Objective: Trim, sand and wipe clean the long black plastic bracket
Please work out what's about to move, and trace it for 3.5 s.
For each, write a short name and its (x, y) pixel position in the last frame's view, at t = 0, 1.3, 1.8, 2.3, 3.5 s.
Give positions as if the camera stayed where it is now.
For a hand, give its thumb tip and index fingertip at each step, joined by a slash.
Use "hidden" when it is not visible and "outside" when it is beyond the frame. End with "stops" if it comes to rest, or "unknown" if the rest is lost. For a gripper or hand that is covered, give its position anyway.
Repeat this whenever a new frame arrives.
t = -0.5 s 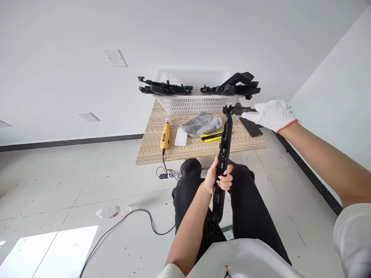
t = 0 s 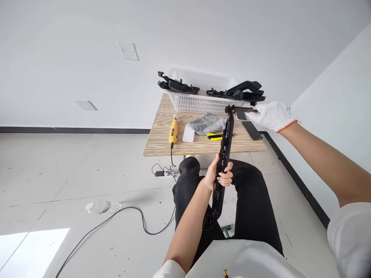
long black plastic bracket: (223, 162) (260, 137) (235, 151) (229, 140) (203, 143)
black caliper: (243, 110) (291, 114) (273, 128) (258, 134) (223, 105)
left hand: (219, 152)/(223, 170) (257, 129)/(257, 146) (231, 141)/(234, 158) (226, 132)/(230, 146) (199, 135)/(204, 150)
right hand: (247, 113)/(256, 111) (292, 115)/(297, 125) (276, 132)/(277, 142) (252, 139)/(254, 149) (223, 111)/(231, 118)

